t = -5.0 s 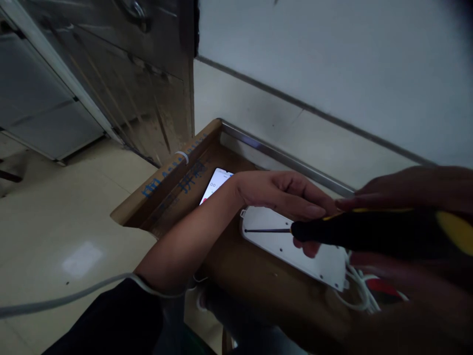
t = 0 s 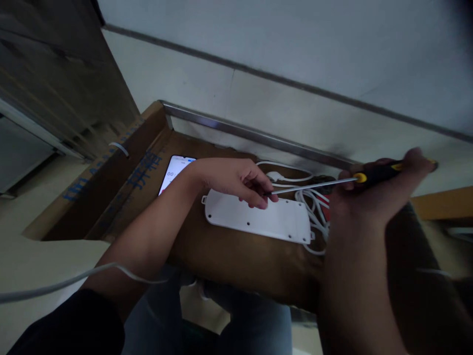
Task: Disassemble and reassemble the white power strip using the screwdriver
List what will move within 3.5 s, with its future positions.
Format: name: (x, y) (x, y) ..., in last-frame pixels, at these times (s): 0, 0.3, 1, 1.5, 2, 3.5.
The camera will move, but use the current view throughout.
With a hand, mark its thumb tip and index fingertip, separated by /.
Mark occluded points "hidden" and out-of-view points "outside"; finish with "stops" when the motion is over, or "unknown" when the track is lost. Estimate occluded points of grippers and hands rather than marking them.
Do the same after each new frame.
black and yellow screwdriver: (362, 177) (363, 179) (367, 170) (370, 170) (369, 170) (315, 174)
small black screw: (266, 194) (266, 189) (272, 153) (277, 149) (276, 154) (220, 186)
left hand: (265, 210)/(275, 207) (266, 199)/(269, 197) (281, 144)/(270, 147) (279, 149)/(276, 146) (280, 158)/(281, 145) (271, 124)/(270, 146)
right hand: (421, 153)/(387, 168) (424, 155)/(394, 170) (444, 160)/(400, 168) (453, 159)/(404, 168) (454, 151)/(404, 162) (356, 147)/(318, 167)

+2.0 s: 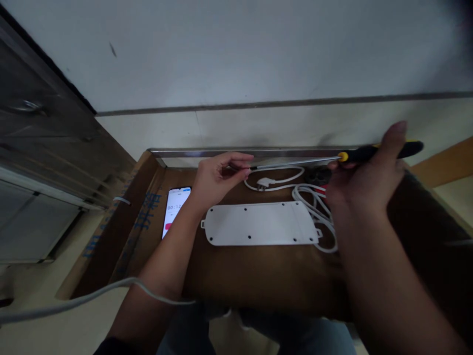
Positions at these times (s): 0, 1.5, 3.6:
black and yellow screwdriver: (344, 157) (286, 179) (178, 165)
small black screw: (250, 169) (210, 211) (168, 215)
left hand: (253, 172)/(252, 159) (235, 147)/(244, 163) (188, 140)/(211, 150)
right hand: (410, 121)/(371, 142) (304, 150)/(291, 170) (153, 171)/(176, 144)

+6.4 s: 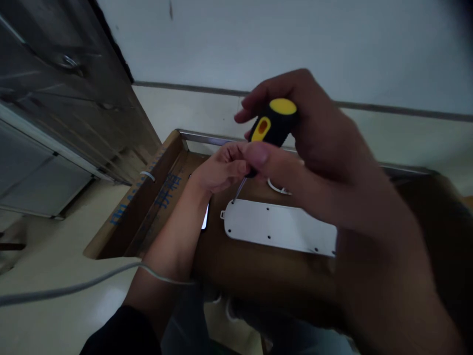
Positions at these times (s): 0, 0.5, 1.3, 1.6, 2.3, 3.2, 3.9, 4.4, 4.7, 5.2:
black and yellow screwdriver: (260, 146) (257, 148) (259, 154) (260, 159) (250, 160) (252, 168) (246, 164) (264, 134) (279, 146) (258, 165)
white power strip: (279, 227) (279, 227) (282, 236) (281, 235) (287, 240) (274, 237) (273, 229) stops
left hand: (254, 156)/(258, 165) (248, 160)/(256, 152) (257, 224)/(264, 195) (237, 246)/(248, 189) (245, 249)/(239, 195) (233, 250)/(230, 209) outside unknown
right hand: (245, 154)/(250, 120) (226, 157)/(271, 130) (246, 158)/(250, 138) (244, 157)/(248, 135) (229, 140)/(250, 125) (233, 141)/(258, 124) (217, 141)/(242, 146) (243, 133)/(241, 145) (247, 149)/(252, 160) (234, 178)/(247, 154)

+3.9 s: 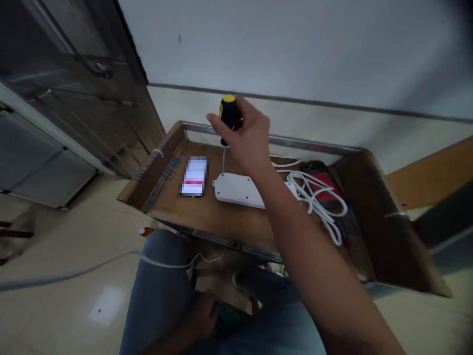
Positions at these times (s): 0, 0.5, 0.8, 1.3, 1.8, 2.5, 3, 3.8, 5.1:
black and yellow screwdriver: (226, 130) (236, 112) (241, 116) (231, 128) (278, 97) (358, 127) (346, 130) (342, 133) (354, 112)
white power strip: (251, 191) (251, 191) (251, 191) (251, 191) (256, 192) (251, 181) stops
right hand: (208, 113)/(224, 121) (222, 108)/(223, 118) (221, 112)/(229, 127) (216, 129)/(227, 125) (266, 92)/(275, 95) (352, 112)/(352, 114) (336, 121)/(338, 122) (328, 153)/(338, 118) (350, 114)/(366, 90)

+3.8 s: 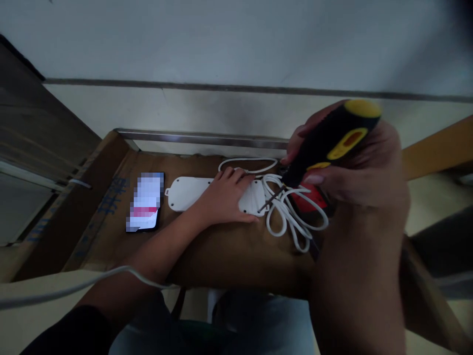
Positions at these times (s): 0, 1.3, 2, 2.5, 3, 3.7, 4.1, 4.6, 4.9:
black and yellow screwdriver: (314, 156) (329, 112) (331, 114) (319, 116) (300, 119) (323, 106) (310, 109) (307, 111) (289, 117)
left hand: (257, 222)/(255, 176) (249, 223)/(245, 181) (247, 221)/(244, 182) (248, 222)/(245, 181) (251, 222)/(247, 182) (246, 223)/(245, 181) stops
right hand: (297, 187)/(306, 130) (324, 117)/(345, 74) (323, 115)/(344, 73) (311, 121)/(324, 81) (281, 134)/(318, 80) (313, 112)/(346, 73) (298, 125)/(325, 85) (291, 124)/(321, 85) (272, 134)/(301, 90)

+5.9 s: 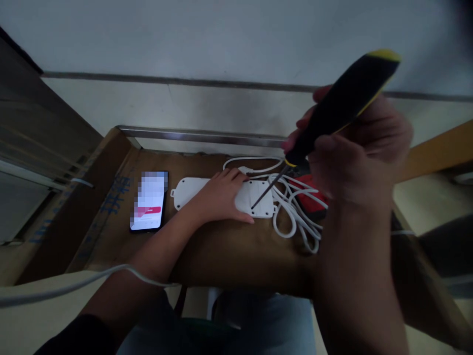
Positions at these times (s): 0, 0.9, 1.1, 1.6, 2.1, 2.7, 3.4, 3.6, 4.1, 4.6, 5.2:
black and yellow screwdriver: (316, 132) (309, 152) (312, 162) (309, 153) (282, 143) (268, 137) (240, 127) (243, 127) (229, 134) (227, 154) (223, 165)
white power strip: (224, 197) (224, 198) (222, 199) (217, 200) (211, 198) (210, 199) (194, 200) (190, 202) stops
left hand: (253, 223)/(250, 181) (254, 222)/(251, 179) (256, 223)/(251, 181) (214, 218)/(214, 184) (224, 224)/(220, 184) (224, 223)/(219, 184) (198, 222)/(207, 185) (191, 205)/(201, 185) (192, 190)/(200, 185) (184, 178)/(194, 182) (178, 176)/(190, 178)
right hand: (308, 142)/(323, 96) (296, 179)/(300, 126) (297, 189)/(299, 131) (274, 181)/(277, 175) (266, 138)/(261, 150) (239, 148)/(241, 148) (223, 162)/(220, 128) (223, 152)/(229, 120) (216, 162)/(214, 138) (214, 188)/(202, 150) (217, 172)/(221, 135)

